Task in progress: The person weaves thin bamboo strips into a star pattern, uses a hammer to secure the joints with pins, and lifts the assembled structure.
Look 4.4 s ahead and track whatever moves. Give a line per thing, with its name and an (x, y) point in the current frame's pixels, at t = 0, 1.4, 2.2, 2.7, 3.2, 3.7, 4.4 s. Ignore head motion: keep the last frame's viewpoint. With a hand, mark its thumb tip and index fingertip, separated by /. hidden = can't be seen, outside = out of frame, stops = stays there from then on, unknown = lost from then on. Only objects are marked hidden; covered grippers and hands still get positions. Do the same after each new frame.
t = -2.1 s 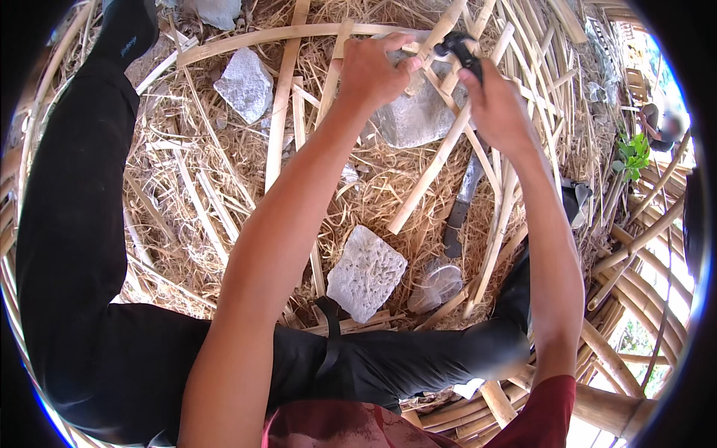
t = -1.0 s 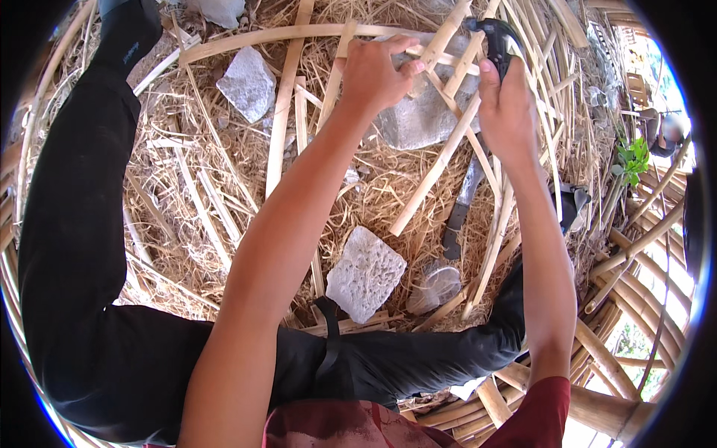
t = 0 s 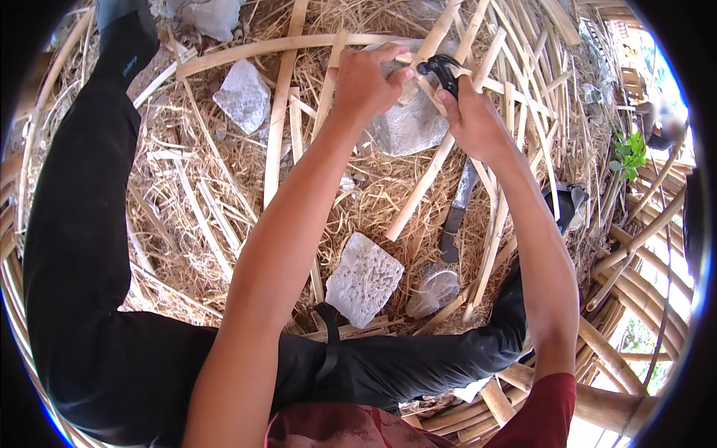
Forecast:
black claw hammer: (444, 74) (458, 199) (444, 247) stops
woven bamboo star frame: (431, 56) (560, 171) (560, 171) (560, 171) (560, 171) (508, 124) (492, 105)
right hand: (448, 83)/(461, 92) (473, 228)/(496, 210) outside outside (477, 340)/(482, 324) (484, 262)/(507, 249) (464, 227)/(471, 225)

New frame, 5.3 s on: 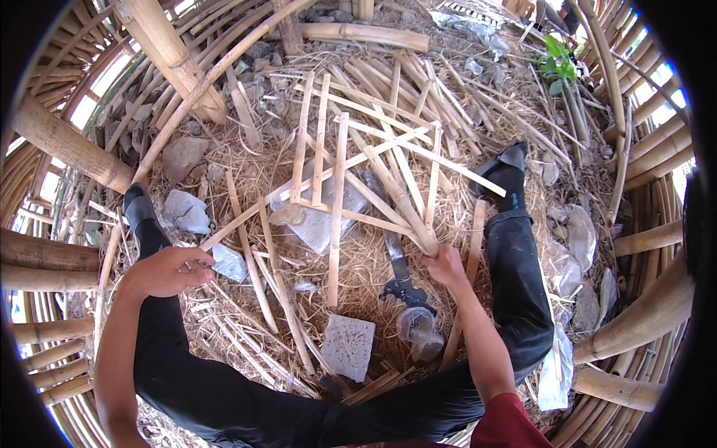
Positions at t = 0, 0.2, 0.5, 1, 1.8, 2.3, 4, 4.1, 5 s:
woven bamboo star frame: (374, 166) (379, 134) (399, 65) (356, 5) (313, 99) (371, 89) (296, 144) (297, 139) (286, 96)
left hand: (209, 277)/(209, 266) (209, 276)/(209, 266) (195, 261)/(201, 259) (164, 221)/(187, 223) (113, 190)/(129, 187) (325, 341)/(304, 308) (330, 305)/(333, 335) (331, 304)/(334, 334) (316, 326)/(323, 356)
right hand: (419, 257)/(432, 256) (431, 244)/(444, 244) (444, 208)/(454, 208) (386, 201)/(399, 203) (300, 257)/(311, 252) (324, 261)/(334, 257) (397, 261)/(395, 248) (410, 264)/(409, 252) (442, 227)/(460, 209)

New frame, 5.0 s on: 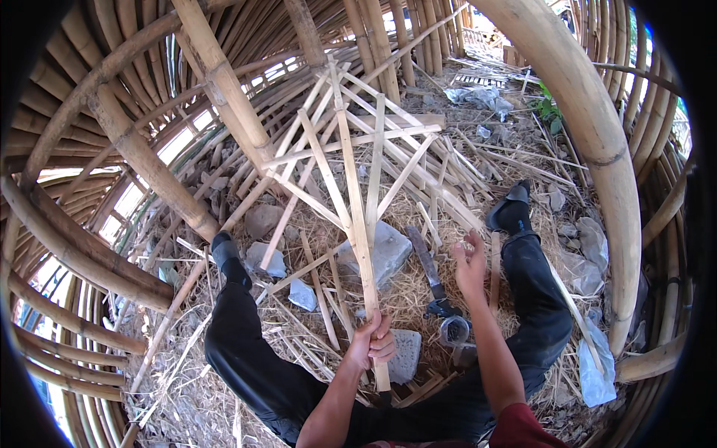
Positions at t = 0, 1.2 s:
woven bamboo star frame: (350, 168) (363, 238)
right hand: (458, 243)/(472, 232) (472, 287)/(480, 289)

